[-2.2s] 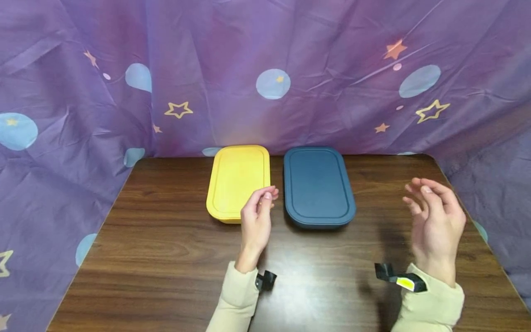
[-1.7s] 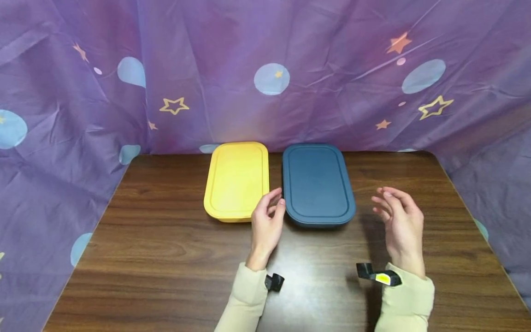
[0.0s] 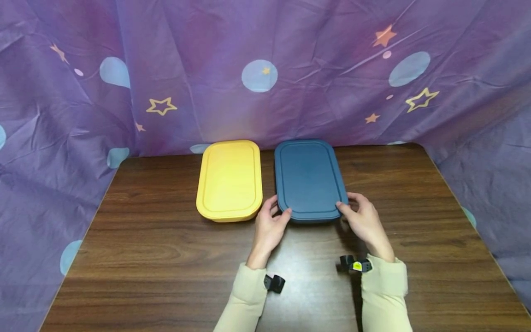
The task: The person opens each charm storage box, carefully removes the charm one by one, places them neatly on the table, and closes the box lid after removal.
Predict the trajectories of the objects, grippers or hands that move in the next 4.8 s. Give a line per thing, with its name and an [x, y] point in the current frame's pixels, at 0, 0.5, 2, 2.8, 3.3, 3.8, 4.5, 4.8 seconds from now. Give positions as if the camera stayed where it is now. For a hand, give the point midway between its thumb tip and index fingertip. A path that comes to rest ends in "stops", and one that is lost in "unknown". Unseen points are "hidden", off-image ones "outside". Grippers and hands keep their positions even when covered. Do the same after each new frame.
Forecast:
blue box lid: [309, 179] [310, 178] [312, 174] [317, 167] [322, 164] [341, 159] [376, 159] [382, 162]
right hand: [347, 197] [347, 196] [352, 192] [354, 188] [360, 188] [379, 185] [418, 186] [423, 189]

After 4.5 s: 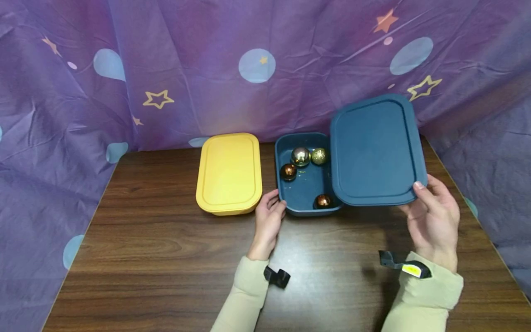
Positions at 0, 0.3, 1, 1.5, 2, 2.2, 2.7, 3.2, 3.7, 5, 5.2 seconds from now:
blue box lid: [377, 150] [383, 154] [398, 162] [398, 167] [398, 167] [395, 166] [379, 162] [379, 165] [383, 172] [380, 177] [379, 177]
right hand: [419, 178] [425, 181] [432, 190] [433, 188] [424, 185] [415, 185] [394, 187] [379, 193] [374, 199] [365, 207] [364, 207]

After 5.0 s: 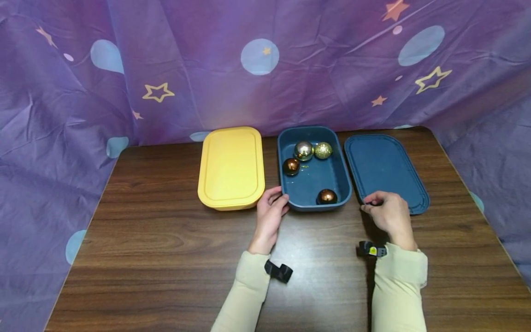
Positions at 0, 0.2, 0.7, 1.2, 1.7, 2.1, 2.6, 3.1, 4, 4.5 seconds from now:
left hand: [293, 191] [293, 191] [293, 191] [293, 191] [291, 191] [290, 193] [270, 180] [212, 177] [203, 181] [208, 184]
right hand: [370, 203] [369, 203] [368, 204] [369, 204] [370, 204] [377, 192] [389, 170] [371, 164] [263, 180] [267, 185]

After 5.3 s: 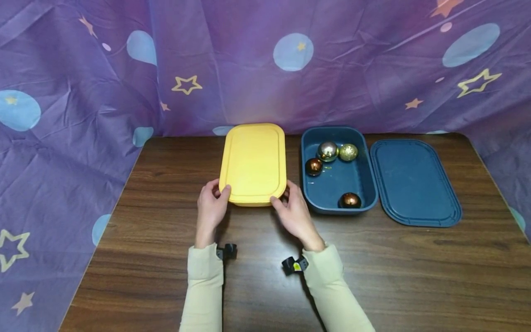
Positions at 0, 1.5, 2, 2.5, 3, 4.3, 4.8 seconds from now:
yellow box lid: [253, 162] [252, 160] [251, 159] [244, 160] [233, 159] [169, 153] [173, 161]
left hand: [233, 182] [233, 179] [231, 178] [224, 175] [211, 175] [150, 184] [165, 180]

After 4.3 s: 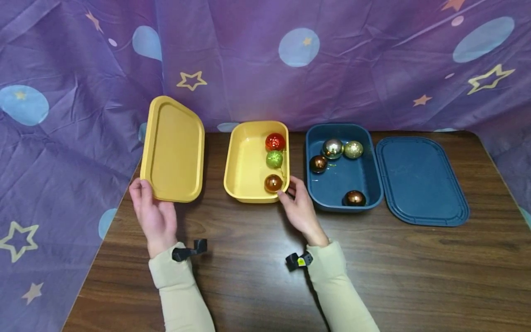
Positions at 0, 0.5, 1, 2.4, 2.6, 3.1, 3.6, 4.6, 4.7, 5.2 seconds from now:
yellow box lid: [173, 149] [178, 157] [191, 153] [199, 169] stops
left hand: [155, 180] [169, 176] [197, 176] [229, 195] [230, 197] [231, 200] [232, 198] [231, 194] [230, 192] [226, 178]

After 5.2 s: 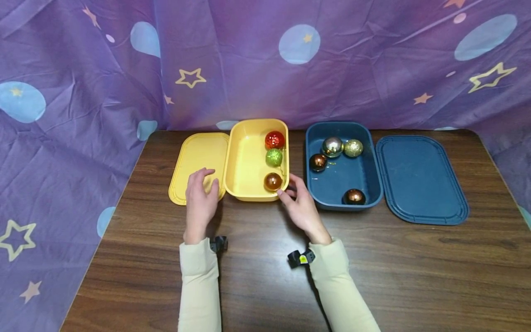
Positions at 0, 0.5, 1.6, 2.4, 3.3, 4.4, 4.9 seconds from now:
shiny amber ball ornament: [273, 182] [273, 182] [272, 182] [271, 182] [265, 173] [259, 161] [253, 162]
left hand: [225, 176] [250, 173] [282, 175] [280, 177] [274, 170] [269, 161] [263, 163]

